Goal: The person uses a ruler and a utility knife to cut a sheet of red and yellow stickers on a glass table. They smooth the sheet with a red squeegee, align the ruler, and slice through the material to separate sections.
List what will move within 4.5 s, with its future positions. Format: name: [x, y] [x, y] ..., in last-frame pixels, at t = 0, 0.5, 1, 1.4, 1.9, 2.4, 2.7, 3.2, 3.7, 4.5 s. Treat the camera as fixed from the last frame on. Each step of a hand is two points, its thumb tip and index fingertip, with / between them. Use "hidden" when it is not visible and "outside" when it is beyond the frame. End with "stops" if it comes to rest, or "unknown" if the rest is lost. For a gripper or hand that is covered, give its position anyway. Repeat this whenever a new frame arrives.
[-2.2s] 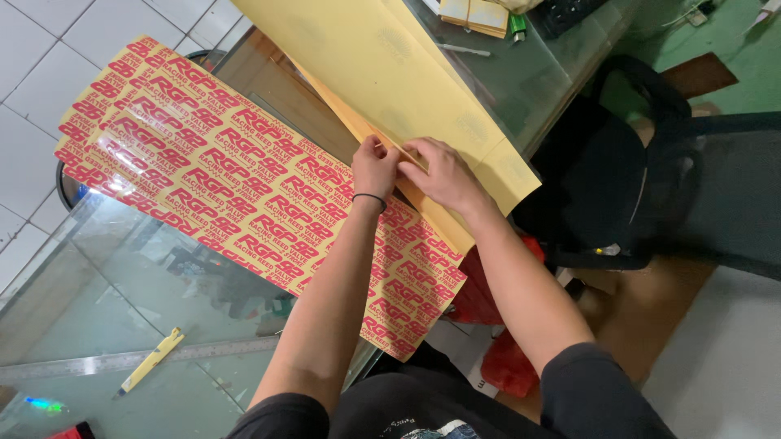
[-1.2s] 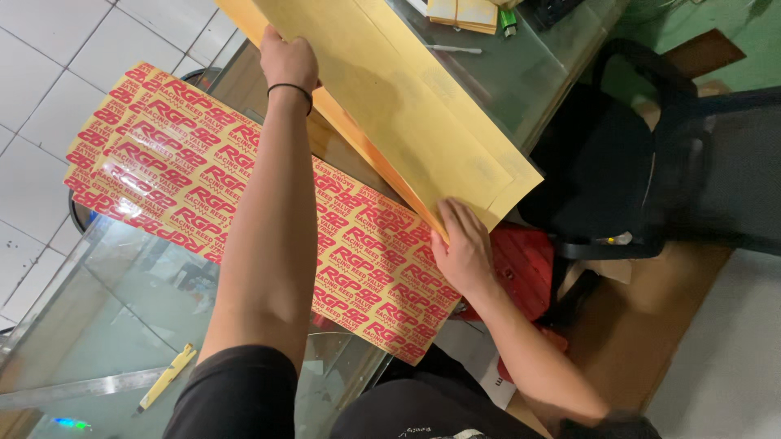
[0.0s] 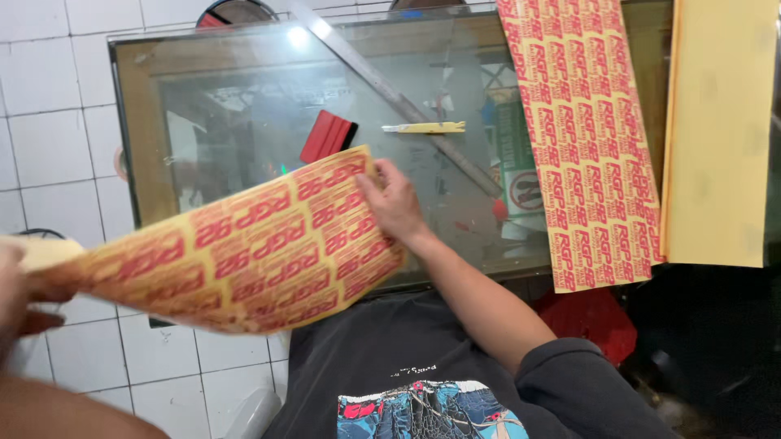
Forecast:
red and yellow sticker sheet: [238, 256] [277, 235] [278, 241] [281, 240] [290, 246] [280, 249] [310, 214] [306, 204] stops
red squeegee: [328, 138] [328, 138] [328, 138] [328, 138] [391, 162] [481, 249] [491, 217] [372, 220] [324, 176] [333, 199]
yellow utility knife: [426, 127] [426, 127] [445, 110] [471, 110] stops
left hand: [120, 151]/[104, 204] [304, 234]/[273, 202] [310, 237]/[281, 205] [314, 231]/[283, 209] [142, 264]/[114, 275] [124, 268]/[123, 284] [165, 220]/[163, 235] [325, 243]/[322, 227] [318, 216]/[299, 188] [319, 220]/[300, 189]
right hand: [362, 177]/[365, 173] [439, 176]/[451, 169] [452, 127]/[457, 115] [355, 153]/[352, 118] [407, 142]/[397, 145] [472, 207]/[475, 220] [483, 176]/[486, 188] [392, 195]/[388, 210] [335, 193]/[324, 180] [325, 197]/[344, 192]

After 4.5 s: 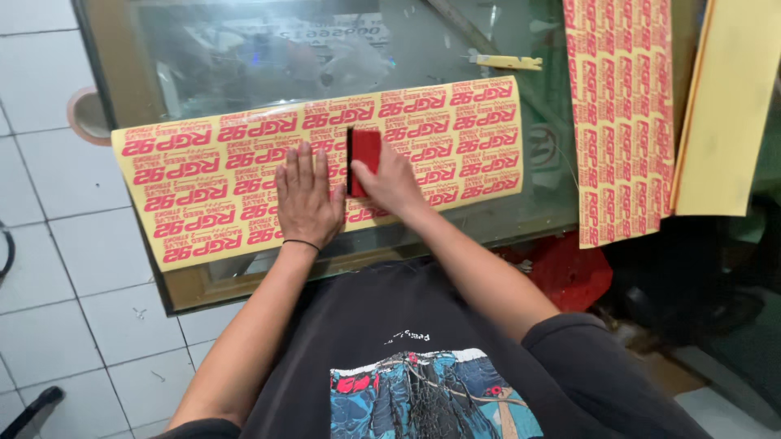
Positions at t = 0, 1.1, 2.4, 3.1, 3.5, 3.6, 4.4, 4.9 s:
red squeegee: [364, 161] [547, 134] [539, 113] [481, 93] [493, 127] [423, 167] [504, 154] [328, 146]
left hand: [345, 186]/[324, 149] [429, 216]/[428, 187] [420, 192]/[412, 158] [395, 159]/[386, 125] [392, 153]/[388, 122] [388, 151]/[385, 121] [293, 185]/[280, 173] [196, 206]/[121, 205]
right hand: [359, 160]/[377, 154] [526, 167]/[528, 166] [543, 121]/[542, 105] [478, 114]/[484, 92] [467, 137]/[482, 125] [416, 174]/[434, 161] [496, 149]/[505, 149] [324, 140]/[337, 147]

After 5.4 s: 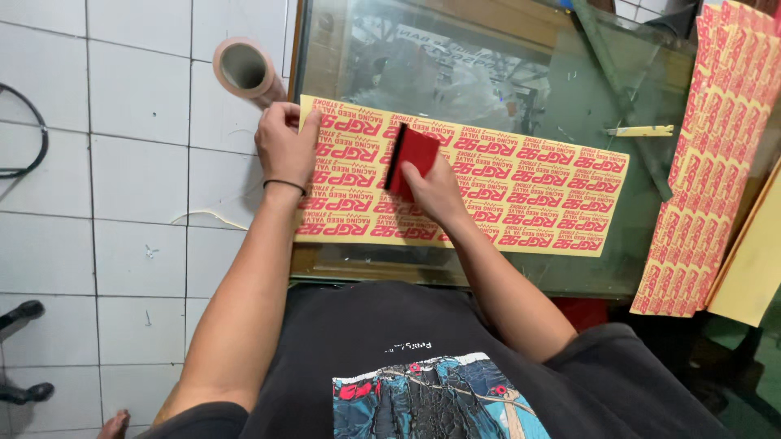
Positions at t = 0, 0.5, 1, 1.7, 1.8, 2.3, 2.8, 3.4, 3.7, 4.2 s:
red squeegee: [411, 160] [431, 166] [464, 173] [435, 152] [495, 175] [281, 221] [582, 232] [582, 163] [619, 161] [485, 186]
left hand: [320, 112]/[303, 114] [292, 102]/[284, 110] [299, 154]/[290, 133] [293, 177]/[284, 155] [289, 190]/[282, 167] [257, 188]/[276, 172] [325, 208]/[309, 195] [490, 197]/[493, 165] [432, 158]/[425, 134] [302, 112]/[280, 102]
right hand: [402, 166]/[410, 164] [436, 175]/[432, 156] [454, 176]/[459, 183] [424, 152]/[432, 156] [476, 176]/[486, 181] [283, 236]/[298, 227] [572, 228]/[587, 226] [581, 183]/[583, 159] [620, 177]/[624, 154] [498, 204]/[492, 180]

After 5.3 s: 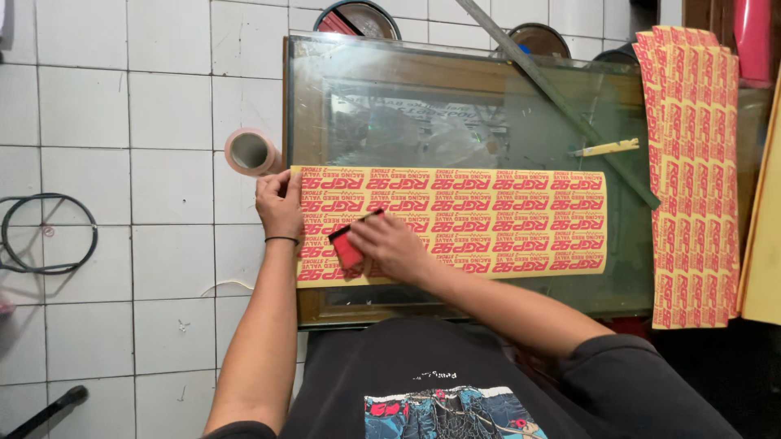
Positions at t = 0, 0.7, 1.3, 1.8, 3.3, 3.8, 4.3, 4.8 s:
red and yellow sticker sheet: [449, 226] [453, 212] [453, 213] [450, 218] [416, 218] stops
red squeegee: [353, 241] [392, 185] [338, 230] [346, 257] [592, 199] [661, 236] [504, 141] [499, 123]
yellow utility knife: [608, 148] [608, 148] [608, 148] [608, 148] [608, 148] [608, 148] [587, 152] [576, 157]
long metal ruler: [567, 107] [567, 107] [567, 107] [567, 107] [567, 107] [567, 107] [567, 107] [540, 97]
left hand: [297, 173]/[291, 170] [306, 209]/[298, 190] [295, 213]/[289, 194] [295, 216]/[290, 196] [494, 233]/[492, 203] [511, 234]/[509, 208] [522, 141]/[501, 140] [576, 212]/[571, 178]
right hand: [364, 236]/[349, 220] [389, 197]/[390, 188] [335, 238]/[349, 242] [348, 265]/[357, 264] [581, 211]/[578, 204] [652, 242]/[657, 243] [592, 166]/[596, 143] [581, 170]/[594, 160]

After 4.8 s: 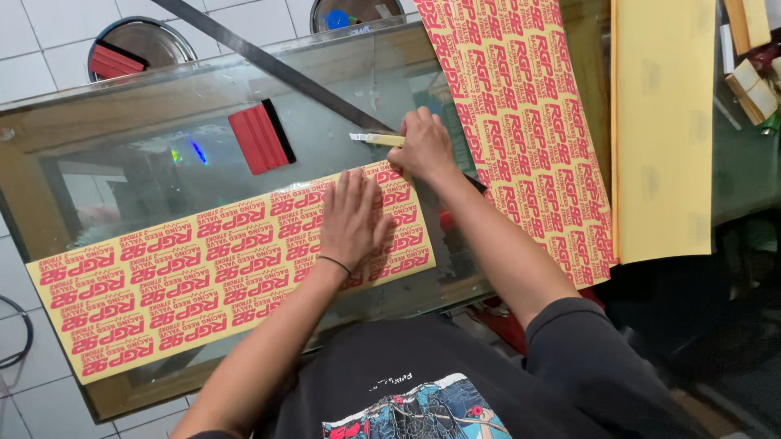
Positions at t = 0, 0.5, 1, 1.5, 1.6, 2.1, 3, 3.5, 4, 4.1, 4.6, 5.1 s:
yellow utility knife: [386, 140] [426, 215] [467, 243] [465, 240] [464, 240] [464, 240] [465, 241] [464, 239] [464, 240] [465, 239] [469, 240] [417, 170]
long metal ruler: [311, 88] [384, 144] [405, 180] [408, 179] [410, 180] [412, 179] [410, 178] [412, 180] [412, 180] [411, 180] [411, 178] [400, 169]
left hand: [385, 209]/[366, 174] [389, 211]/[373, 176] [412, 213]/[397, 165] [418, 214]/[402, 163] stops
right hand: [397, 153]/[407, 137] [419, 227]/[421, 216] [431, 273]/[478, 230] [435, 271]/[475, 229] [435, 271]/[475, 229] [435, 271]/[475, 229] [432, 274]/[476, 230] [433, 273]/[475, 230] [432, 274]/[475, 230] [432, 273]/[475, 230] [436, 267]/[479, 227] [418, 179]/[421, 183]

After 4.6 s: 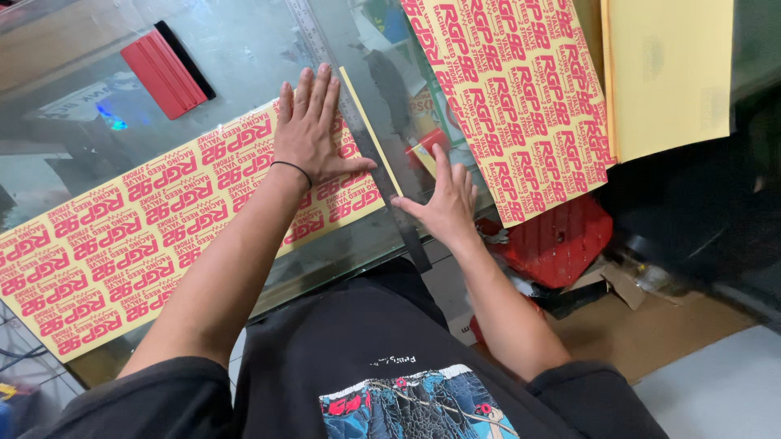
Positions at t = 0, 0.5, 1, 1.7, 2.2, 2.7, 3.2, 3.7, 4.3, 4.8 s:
yellow utility knife: [426, 159] [355, 84] [361, 108] [419, 228] [396, 145] [382, 122] [444, 228] [398, 197] [275, 171] [300, 131]
long metal ruler: [339, 91] [331, 84] [336, 89] [343, 87] [336, 92] [324, 101] [324, 111] [306, 87] [157, 193] [147, 190]
left hand: [377, 168]/[335, 77] [375, 169]/[334, 79] [372, 165]/[337, 80] [384, 164]/[341, 71] [381, 173]/[335, 84] [378, 191]/[331, 114] [380, 190]/[332, 115] [257, 207]/[200, 183] [53, 265]/[18, 267] [45, 234]/outside
right hand: [394, 196]/[439, 142] [358, 95]/[366, 101] [362, 120]/[368, 128] [421, 247]/[426, 238] [389, 169]/[402, 156] [384, 141]/[393, 141] [425, 244]/[447, 231] [393, 210]/[405, 200] [284, 181]/[268, 162] [300, 132]/[292, 121]

